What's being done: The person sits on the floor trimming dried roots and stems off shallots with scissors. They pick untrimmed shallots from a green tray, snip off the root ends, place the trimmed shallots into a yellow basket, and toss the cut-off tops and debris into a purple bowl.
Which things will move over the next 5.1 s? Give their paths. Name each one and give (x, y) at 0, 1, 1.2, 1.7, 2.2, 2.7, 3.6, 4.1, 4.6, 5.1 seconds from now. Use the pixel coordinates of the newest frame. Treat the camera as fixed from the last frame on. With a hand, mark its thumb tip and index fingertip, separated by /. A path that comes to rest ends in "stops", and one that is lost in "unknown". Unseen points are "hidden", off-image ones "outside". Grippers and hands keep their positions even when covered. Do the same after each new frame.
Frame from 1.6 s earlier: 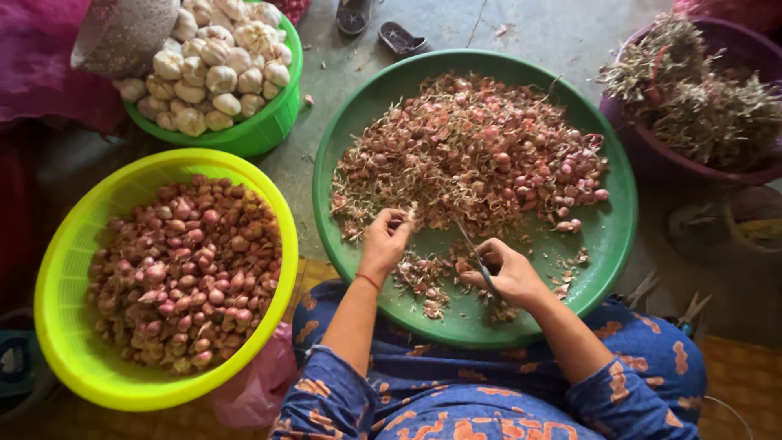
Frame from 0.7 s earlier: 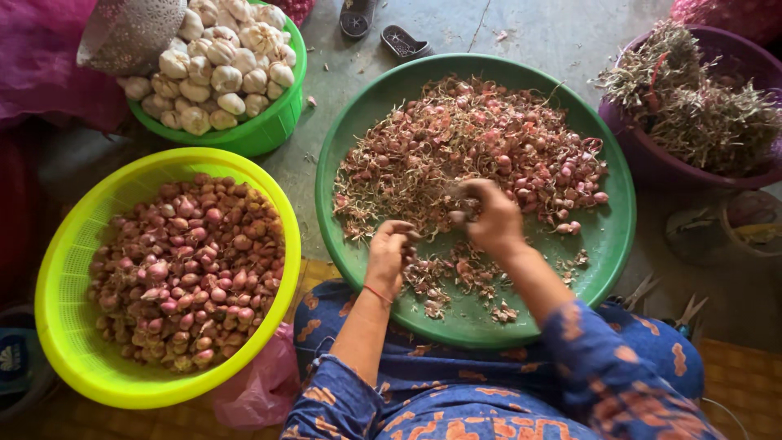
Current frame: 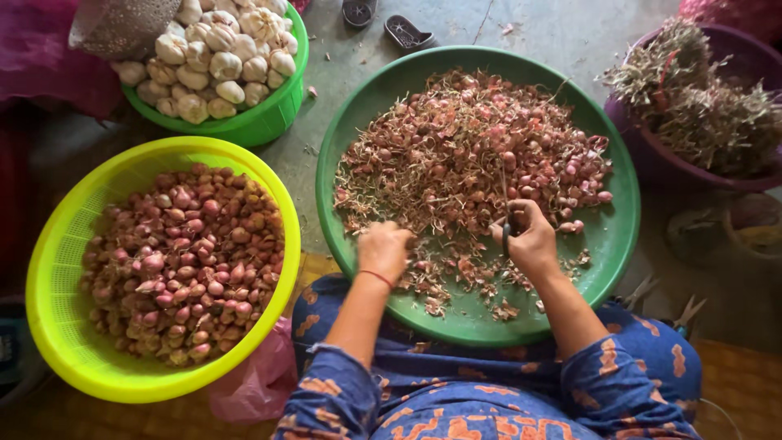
black-handled scissors: (507, 218) (495, 251) (476, 262) (476, 261) (466, 270) (478, 256) (479, 258) (465, 277) (500, 265) (447, 252)
left hand: (407, 245)/(410, 237) (432, 255)/(428, 248) (438, 242)/(435, 238) (438, 246)/(436, 241) (444, 255)/(440, 252) (433, 220)/(431, 216) (441, 238)/(438, 229) (438, 236)/(436, 231) (431, 241)/(425, 239) (435, 262)/(430, 256)
right hand: (492, 225)/(506, 207) (477, 261)/(489, 238) (464, 281)/(474, 257) (465, 282)/(474, 264) (461, 291)/(475, 279) (470, 282)/(485, 265) (466, 277)/(481, 267) (451, 289)/(461, 277) (480, 271)/(490, 255) (449, 263)/(450, 243)

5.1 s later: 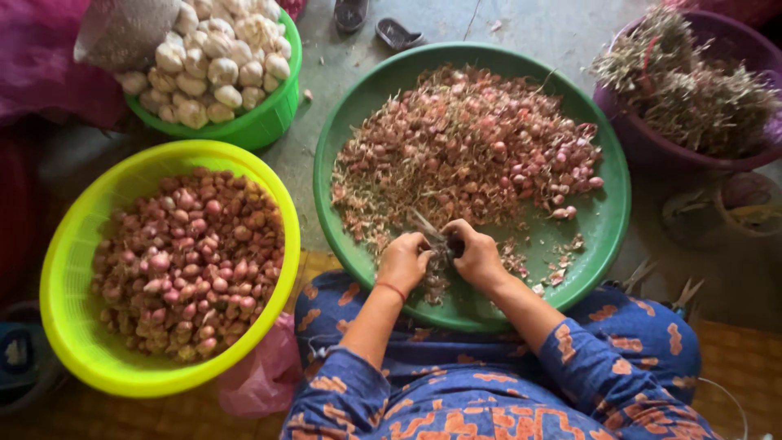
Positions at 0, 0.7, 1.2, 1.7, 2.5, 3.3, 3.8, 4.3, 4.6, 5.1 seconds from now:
black-handled scissors: (442, 241) (496, 227) (463, 202) (505, 223) (474, 257) (478, 222) (474, 238) (479, 242) (475, 251) (484, 229)
handful of small pink shallots: (426, 248) hidden hidden hidden (435, 232) (420, 232) (447, 236) (448, 238) (438, 238) (428, 245)
left hand: (432, 252)/(427, 247) (444, 242)/(443, 230) (405, 227)/(399, 219) (454, 200)/(452, 191) (440, 227)/(438, 222) (426, 221)/(426, 227) (455, 233)/(456, 233) (452, 233)/(452, 232) (456, 234)/(451, 230) (418, 221)/(439, 222)
right hand: (445, 251)/(445, 232) (476, 242)/(485, 213) (468, 214)/(471, 192) (487, 232)/(497, 210) (458, 265)/(469, 255) (476, 238)/(486, 214) (461, 241)/(471, 217) (459, 246)/(472, 221) (471, 274)/(486, 252) (465, 246)/(478, 220)

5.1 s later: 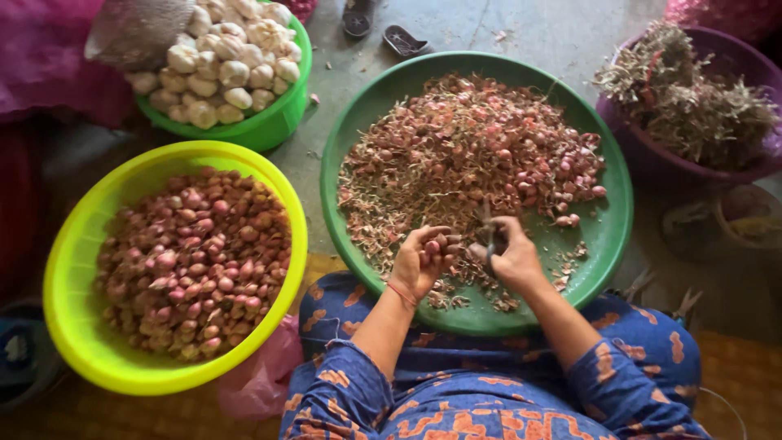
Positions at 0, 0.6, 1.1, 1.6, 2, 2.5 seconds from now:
black-handled scissors: (490, 235) (359, 251) (505, 210) (456, 185) (506, 193) (488, 260)
handful of small pink shallots: (434, 249) (295, 242) hidden hidden hidden hidden
shallot with a long dry stem: hidden hidden hidden hidden (488, 208) (461, 234)
left hand: (425, 226)/(445, 227) (273, 232)/(286, 239) (431, 231)/(419, 198) (427, 255)/(421, 226) (468, 220)/(468, 211) (461, 237)/(455, 232)
right hand: (470, 250)/(484, 226) (342, 262)/(342, 226) (485, 206)/(501, 186) (475, 194)/(471, 170) (484, 206)/(495, 190) (475, 271)/(489, 255)

